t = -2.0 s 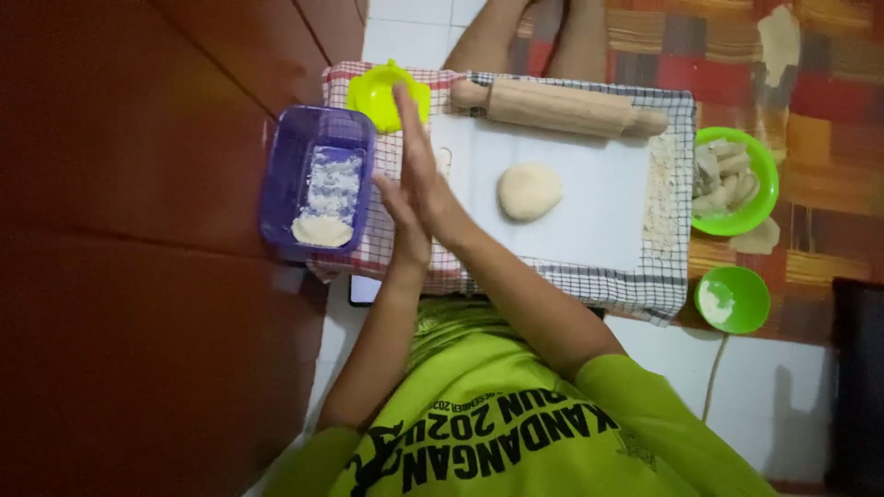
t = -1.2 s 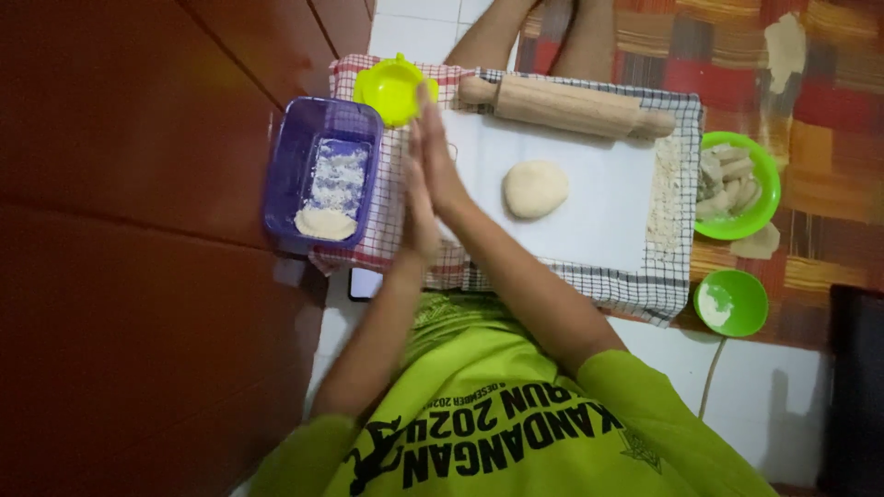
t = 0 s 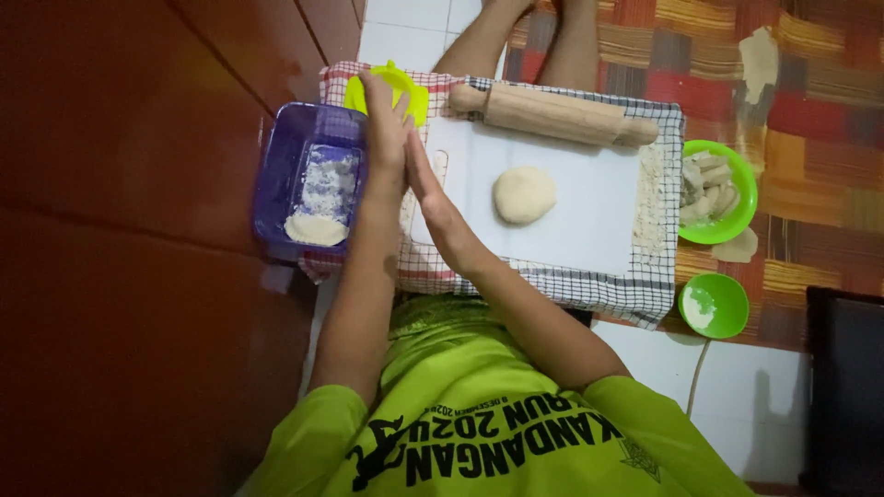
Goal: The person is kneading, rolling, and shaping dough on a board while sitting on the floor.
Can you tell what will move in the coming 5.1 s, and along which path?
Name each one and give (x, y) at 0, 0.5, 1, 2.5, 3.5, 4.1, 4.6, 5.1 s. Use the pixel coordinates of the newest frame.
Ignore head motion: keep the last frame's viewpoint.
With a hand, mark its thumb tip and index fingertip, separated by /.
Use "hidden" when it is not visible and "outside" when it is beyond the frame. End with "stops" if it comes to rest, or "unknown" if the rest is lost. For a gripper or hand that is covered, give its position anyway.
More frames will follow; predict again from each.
left hand: (363, 85)/(383, 78) (428, 148)/(425, 97) (409, 111)/(410, 83) (428, 127)/(400, 89) (431, 129)/(412, 100) (393, 126)/(420, 132) (402, 120)/(412, 159) (378, 116)/(405, 145)
right hand: (428, 196)/(407, 130) (423, 167)/(428, 96) (437, 148)/(435, 88) (447, 148)/(412, 137) (477, 154)/(425, 129) (487, 166)/(463, 116) (438, 206)/(429, 141) (434, 230)/(415, 175)

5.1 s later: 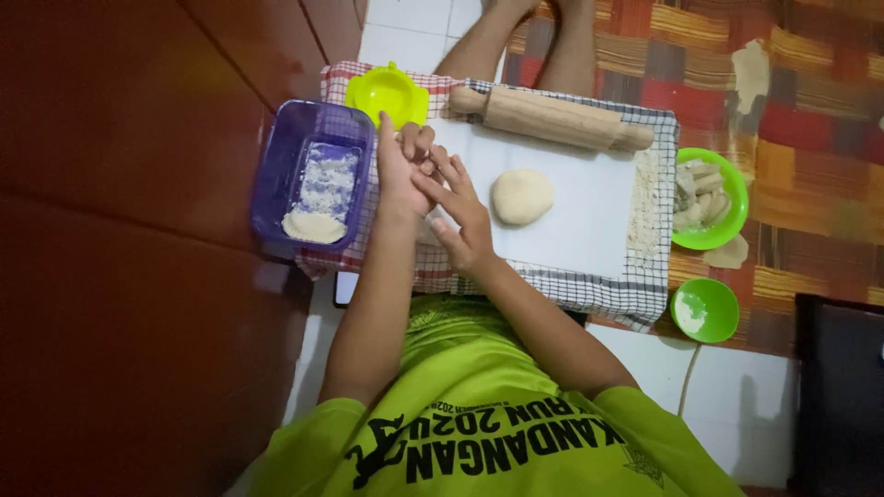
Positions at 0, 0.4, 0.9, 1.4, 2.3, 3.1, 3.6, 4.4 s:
left hand: (374, 115)/(401, 144) (391, 143)/(425, 102) (424, 181)/(421, 138) (433, 164)/(432, 125) (423, 168)/(407, 119) (353, 204)/(374, 126) (376, 243)/(383, 141) (357, 238)/(392, 148)
right hand: (429, 229)/(411, 173) (409, 188)/(430, 126) (418, 177)/(423, 102) (449, 126)/(434, 104) (421, 136)/(410, 100) (419, 156)/(419, 124) (424, 132)/(410, 146) (431, 126)/(413, 154)

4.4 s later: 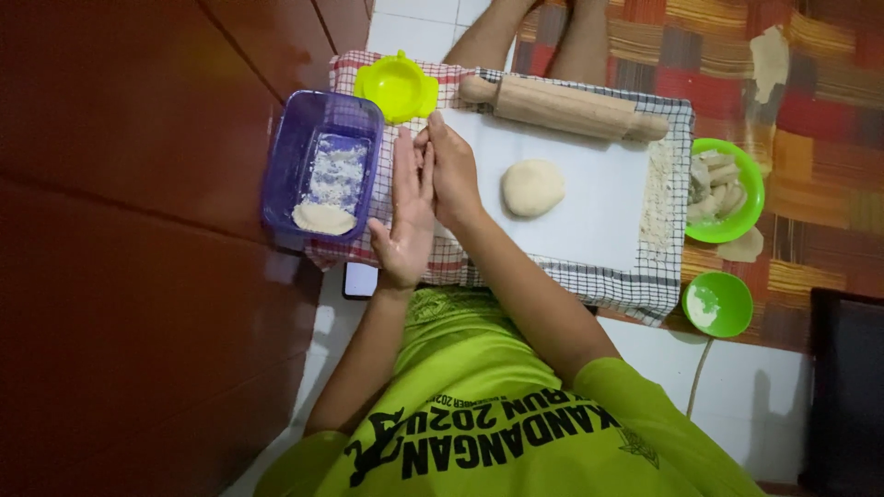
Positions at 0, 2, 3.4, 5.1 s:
left hand: (364, 227)/(400, 136) (434, 168)/(433, 130) (409, 142)/(446, 151) (435, 205)/(444, 131)
right hand: (438, 114)/(420, 143) (442, 108)/(425, 77) (529, 183)/(464, 98) (454, 102)/(444, 67)

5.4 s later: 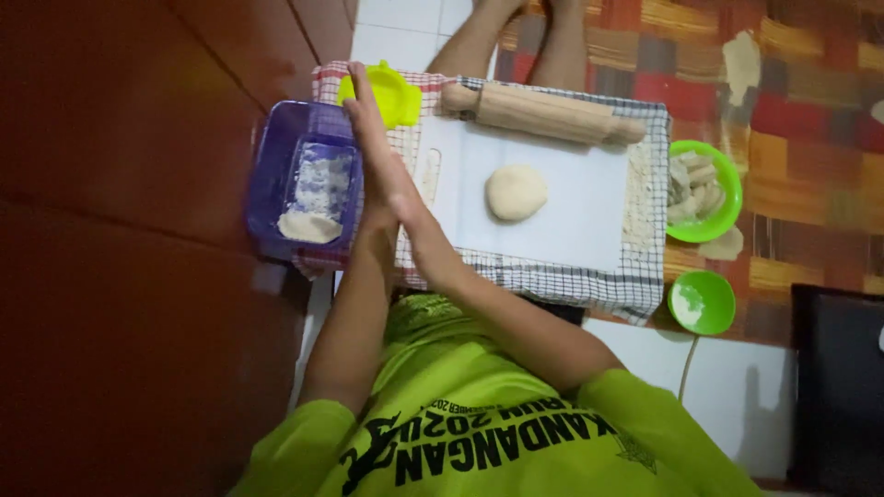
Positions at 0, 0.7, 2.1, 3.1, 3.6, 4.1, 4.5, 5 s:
left hand: (351, 116)/(356, 69) (405, 130)/(403, 97) (440, 292)/(416, 308) (432, 277)/(411, 307) (431, 275)/(414, 304) (428, 267)/(415, 271) (355, 177)/(373, 199) (335, 152)/(360, 187)
right hand: (401, 185)/(364, 114) (444, 156)/(413, 140) (403, 232)/(396, 202) (399, 196)/(392, 191) (395, 199)/(394, 194) (385, 200)/(382, 193) (376, 190)/(375, 187) (383, 198)/(380, 221)

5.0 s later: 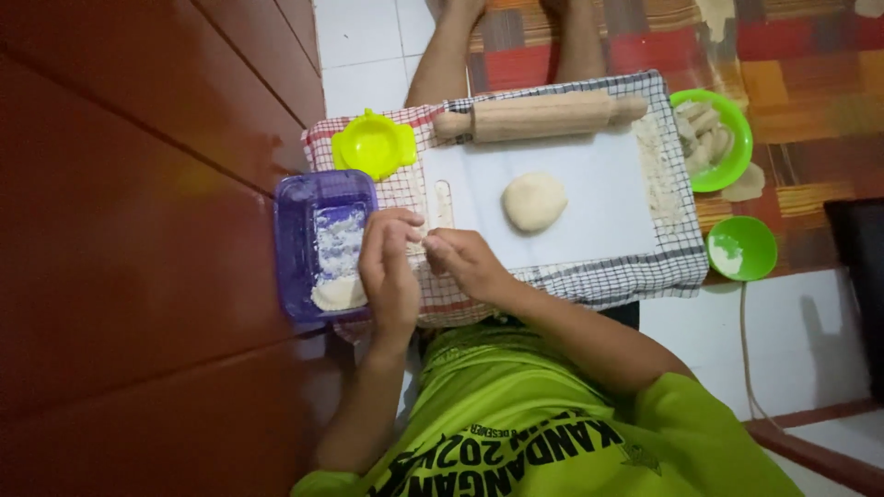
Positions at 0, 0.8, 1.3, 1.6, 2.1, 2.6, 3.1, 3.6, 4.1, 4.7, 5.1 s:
large ball of pale dough: (535, 202) (535, 202) (535, 202) (535, 202) (535, 202) (535, 202) (539, 196) (531, 217) (518, 186) (470, 235) (481, 247)
left hand: (391, 224)/(418, 247) (408, 236)/(429, 229) (421, 237)/(444, 223) (420, 244)/(431, 210) (406, 202)/(399, 167) (449, 193)/(456, 200) (541, 187)/(536, 177) (513, 177)/(522, 182) (495, 177)/(508, 176) (419, 204)/(453, 232) (430, 190)/(430, 190)
right hand: (430, 242)/(430, 263) (433, 247)/(431, 267) (437, 238)/(438, 269) (415, 236)/(396, 215) (418, 232)/(411, 187) (521, 184)/(535, 152) (542, 178)/(539, 186) (532, 243)/(531, 214) (522, 200)/(525, 169) (483, 202)/(470, 227) (485, 209)/(434, 173)

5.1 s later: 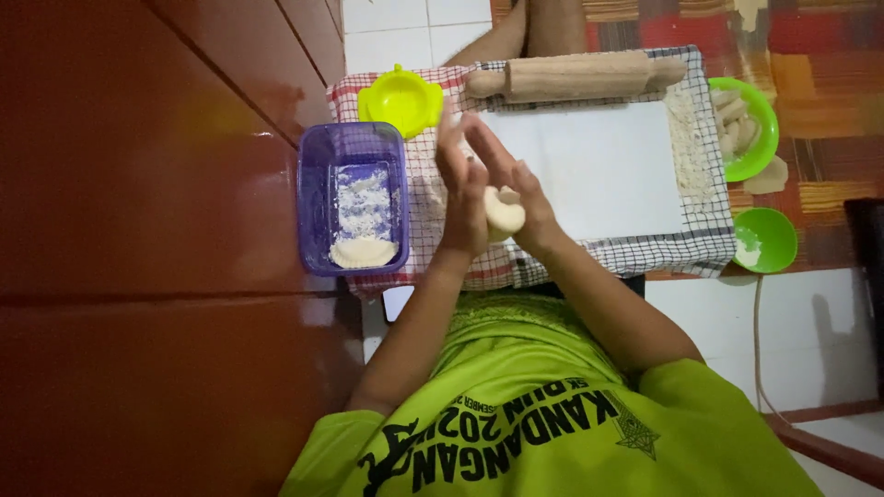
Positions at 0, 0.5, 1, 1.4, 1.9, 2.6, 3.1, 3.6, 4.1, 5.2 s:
large ball of pale dough: (500, 214) (524, 167) (515, 172) (517, 209) (510, 228) (603, 142) (561, 169) (567, 174) (564, 166) (578, 148)
left hand: (460, 140)/(457, 142) (529, 179)/(513, 146) (505, 177)/(489, 138) (499, 170)/(517, 190) (479, 133)/(485, 116) (487, 161)/(500, 162) (543, 213)/(537, 164) (538, 214)/(539, 162) (543, 209)/(539, 157) (510, 189)/(519, 143)
right hand: (520, 159)/(466, 121) (568, 148)/(519, 139) (585, 146)/(539, 151) (551, 175)/(533, 170) (527, 243)/(482, 144) (664, 100)/(601, 106) (577, 181)/(561, 148) (580, 195)/(581, 144) (568, 166)/(563, 141) (566, 189)/(560, 130)

